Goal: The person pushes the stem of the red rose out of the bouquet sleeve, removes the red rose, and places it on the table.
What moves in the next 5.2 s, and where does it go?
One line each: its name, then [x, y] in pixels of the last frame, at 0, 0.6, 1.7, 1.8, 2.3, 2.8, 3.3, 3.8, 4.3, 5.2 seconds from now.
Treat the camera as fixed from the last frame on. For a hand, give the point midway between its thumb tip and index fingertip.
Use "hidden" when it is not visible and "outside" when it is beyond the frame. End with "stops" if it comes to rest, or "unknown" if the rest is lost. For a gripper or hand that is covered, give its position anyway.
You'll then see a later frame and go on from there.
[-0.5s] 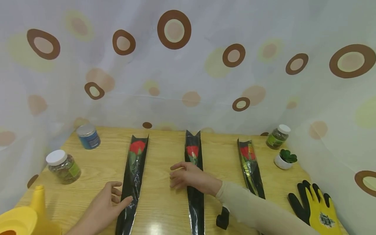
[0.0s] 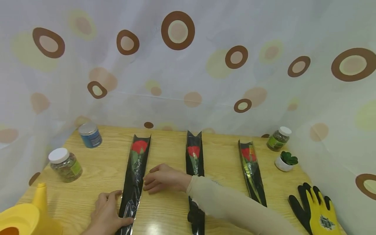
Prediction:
red rose: [137, 160] [148, 154] [172, 140] [172, 140] [174, 136] [175, 127] [180, 124] [185, 121] [185, 115] [186, 111]
black bouquet sleeve: [133, 184] [142, 179] [164, 172] [164, 172] [164, 171] [164, 171] [169, 167] [171, 161] [171, 161] [176, 158]
left hand: [136, 202] [142, 204] [160, 212] [160, 211] [163, 205] [168, 191] [170, 192] [168, 207] [169, 192] [175, 190]
right hand: [153, 172] [153, 164] [177, 142] [177, 142] [173, 153] [172, 160] [176, 153] [184, 143] [178, 147] [186, 147]

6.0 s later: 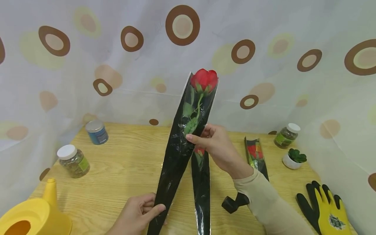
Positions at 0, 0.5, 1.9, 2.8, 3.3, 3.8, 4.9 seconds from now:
red rose: [197, 109] [191, 109] [208, 100] [206, 120] [204, 111] [204, 97] [207, 117]
black bouquet sleeve: [177, 157] [174, 159] [174, 156] [172, 165] [170, 169] [170, 169] [173, 172]
left hand: [165, 205] [174, 196] [167, 178] [167, 189] [172, 183] [173, 181] [170, 190]
right hand: [194, 139] [184, 149] [179, 155] [196, 134] [189, 147] [187, 150] [209, 119]

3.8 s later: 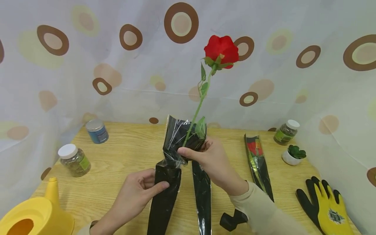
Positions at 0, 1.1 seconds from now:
red rose: [204, 95] [207, 114]
left hand: [174, 179] [171, 188]
right hand: [187, 147] [208, 116]

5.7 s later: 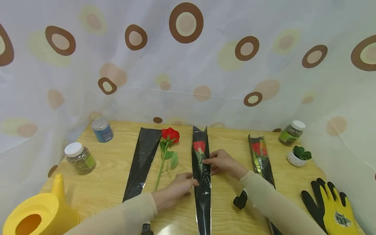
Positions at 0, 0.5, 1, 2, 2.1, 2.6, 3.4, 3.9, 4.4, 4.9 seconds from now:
red rose: [200, 158] [205, 142] [216, 133] [219, 129] [220, 127] [216, 125] [232, 119] [227, 121] [231, 117] [219, 111]
black bouquet sleeve: [203, 178] [201, 170] [206, 155] [206, 153] [206, 153] [202, 152] [211, 150] [211, 153] [215, 147] [204, 145]
left hand: [199, 176] [203, 172] [200, 176] [206, 169] [206, 168] [205, 163] [203, 175] [200, 180] [198, 176] [201, 168]
right hand: [208, 159] [216, 148] [227, 136] [219, 132] [216, 135] [207, 147] [225, 136] [219, 135] [221, 132] [208, 149]

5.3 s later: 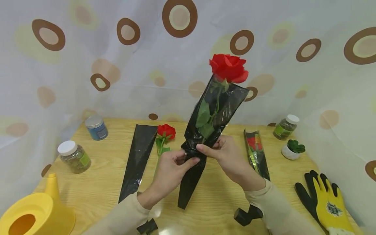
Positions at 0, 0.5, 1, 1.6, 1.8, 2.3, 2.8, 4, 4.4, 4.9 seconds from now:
red rose: [216, 104] [219, 103] [220, 106] [239, 111] [240, 114] [242, 114] [232, 111] [204, 109] [226, 123] [230, 119]
black bouquet sleeve: [201, 140] [198, 146] [198, 151] [194, 154] [195, 154] [200, 157] [195, 158] [196, 161] [201, 169] [202, 172]
left hand: [204, 159] [202, 163] [197, 168] [199, 159] [199, 159] [194, 173] [203, 166] [204, 163] [197, 175] [196, 179]
right hand: [202, 144] [205, 136] [216, 128] [208, 140] [209, 142] [218, 134] [212, 143] [212, 133] [229, 116] [234, 110]

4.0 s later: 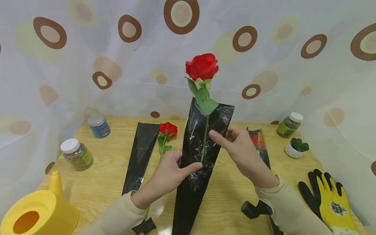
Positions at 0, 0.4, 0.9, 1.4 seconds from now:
red rose: [206, 107] [228, 122] [232, 117] [310, 74]
black bouquet sleeve: [197, 160] [203, 168] [203, 171] [195, 166]
left hand: [206, 162] [199, 174] [198, 177] [200, 163]
right hand: [214, 131] [231, 115] [236, 109] [314, 66]

